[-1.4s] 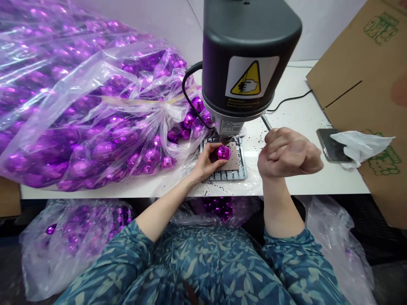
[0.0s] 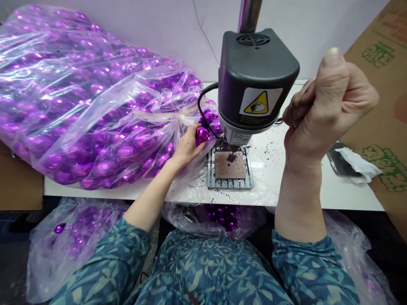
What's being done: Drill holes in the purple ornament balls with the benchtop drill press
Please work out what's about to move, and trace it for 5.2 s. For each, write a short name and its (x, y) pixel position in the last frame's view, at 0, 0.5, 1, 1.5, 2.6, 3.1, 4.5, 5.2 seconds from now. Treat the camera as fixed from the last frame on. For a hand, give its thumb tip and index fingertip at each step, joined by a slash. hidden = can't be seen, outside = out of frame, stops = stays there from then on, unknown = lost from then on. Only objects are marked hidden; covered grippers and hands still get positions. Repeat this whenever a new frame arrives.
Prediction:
drill press feed lever: (281, 117) (281, 121) (282, 122) (278, 129) (278, 125) (277, 124) (279, 125) (275, 130)
purple ornament ball: (202, 136) (220, 159) (228, 162) (231, 162) (226, 171) hidden hidden hidden
left hand: (205, 143)/(203, 127) (225, 168)/(220, 151) (232, 170)/(228, 154) (235, 171)/(230, 156) (234, 178)/(227, 165) (198, 153)/(205, 147) (228, 164)/(224, 152) (233, 170)/(230, 156)
right hand: (338, 50)/(299, 102) (340, 56)/(302, 106) (356, 62)/(302, 110) (327, 101)/(298, 145) (338, 75)/(300, 127) (336, 78)/(296, 123) (336, 77)/(298, 121) (325, 115)/(296, 153)

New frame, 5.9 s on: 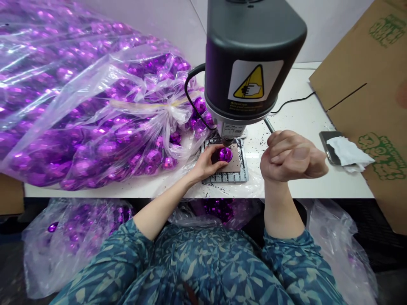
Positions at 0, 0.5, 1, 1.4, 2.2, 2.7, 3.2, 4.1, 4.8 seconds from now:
drill press feed lever: (269, 125) (276, 111) (277, 108) (277, 109) (275, 112) (275, 113) (275, 113) (268, 127) (276, 109)
purple ornament ball: (225, 155) (219, 160) hidden hidden hidden hidden hidden hidden hidden
purple ornament ball: hidden hidden hidden (193, 127) (213, 156) (219, 150) (225, 155) (225, 154) (210, 212)
left hand: (228, 163)/(224, 148) (225, 170)/(217, 157) (191, 142)/(196, 136) (199, 133)/(197, 120) (214, 155)/(209, 145) (221, 152)/(214, 145) (229, 161)/(223, 148) (230, 161)/(223, 149) (212, 195)/(212, 187)
right hand: (294, 146)/(288, 157) (360, 28)/(301, 101) (364, 29)/(299, 104) (364, 34)/(299, 107) (360, 44)/(297, 107) (365, 49)/(301, 112) (357, 54)/(299, 116) (290, 150)/(286, 160) (362, 29)/(297, 102)

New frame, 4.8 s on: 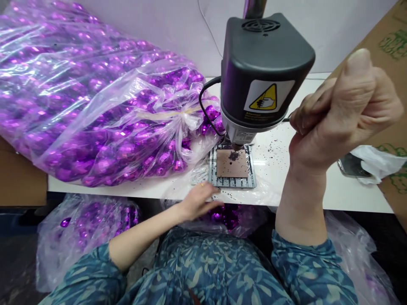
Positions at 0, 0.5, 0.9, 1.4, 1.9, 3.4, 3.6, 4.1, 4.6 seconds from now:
drill press feed lever: (286, 119) (287, 119) (287, 121) (286, 123) (287, 123) (282, 131) (287, 122) (301, 97) (304, 98)
purple ornament ball: hidden hidden (204, 142) (224, 156) (230, 158) (234, 160) (231, 162) (228, 188) hidden
left hand: (219, 199)/(219, 191) (206, 133)/(211, 123) (205, 146)/(203, 131) (225, 158)/(223, 146) (234, 167)/(229, 151) (239, 169)/(232, 153) (237, 169)/(231, 154) (232, 197)/(231, 183) (201, 143)/(209, 135)
right hand: (363, 58)/(306, 114) (369, 60)/(313, 119) (368, 70)/(309, 124) (362, 80)/(309, 128) (362, 85)/(307, 131) (319, 135)/(298, 161) (363, 24)/(314, 104) (330, 9)/(316, 64) (336, 7)/(316, 67)

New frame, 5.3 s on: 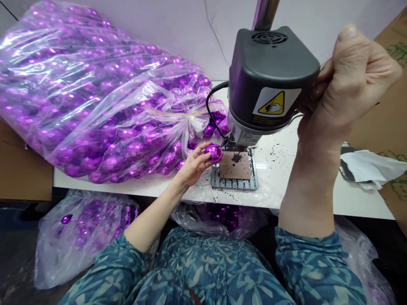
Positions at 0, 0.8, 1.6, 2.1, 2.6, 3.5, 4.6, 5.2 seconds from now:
drill press feed lever: (305, 108) (300, 111) hidden hidden hidden (301, 109) (296, 117) (287, 129)
purple ornament ball: (214, 153) (223, 161) hidden hidden hidden hidden hidden hidden
purple ornament ball: hidden hidden hidden hidden hidden (207, 145) (234, 160) (236, 162)
left hand: (211, 152)/(211, 144) (219, 152)/(226, 156) unknown

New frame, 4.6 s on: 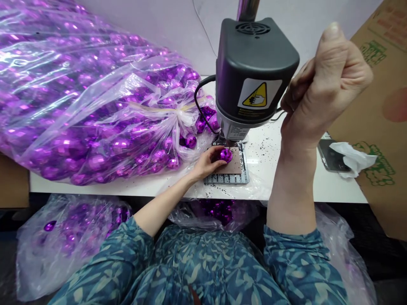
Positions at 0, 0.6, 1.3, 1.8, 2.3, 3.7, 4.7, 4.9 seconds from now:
drill press feed lever: (280, 109) (273, 121) (268, 130) (273, 120) (279, 111) (275, 117) (273, 123) (271, 126)
purple ornament ball: hidden hidden hidden hidden hidden (217, 156) (227, 158) (227, 157)
left hand: (228, 162)/(225, 148) (230, 165)/(226, 151) (230, 165)/(226, 151) (231, 165)/(226, 151) (212, 172)/(210, 159) (220, 163)/(216, 148) (231, 166)/(226, 151) (231, 166)/(226, 151)
right hand: (341, 24)/(304, 82) (335, 71)/(295, 123) (305, 139)/(288, 154) (327, 76)/(293, 123) (338, 34)/(306, 101) (340, 58)/(297, 104) (334, 90)/(290, 129) (322, 112)/(291, 147)

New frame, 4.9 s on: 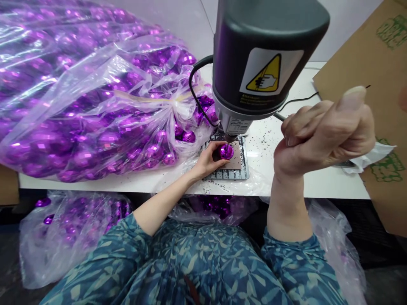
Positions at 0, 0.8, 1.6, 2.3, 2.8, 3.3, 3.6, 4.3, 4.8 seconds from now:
drill press feed lever: (280, 118) (276, 123) (288, 101) (287, 103) (287, 107) (287, 108) (288, 106) (280, 117) (276, 123)
purple ornament ball: (189, 137) (189, 137) (189, 137) (194, 133) (220, 144) (222, 146) (227, 152) stops
left hand: (231, 161)/(225, 145) (230, 162)/(225, 146) (221, 202)/(219, 186) (195, 129)/(193, 122) (220, 145)/(212, 138) (224, 148)/(217, 139) (229, 160)/(225, 145) stops
right hand: (354, 97)/(302, 142) (298, 145)/(293, 157) unknown

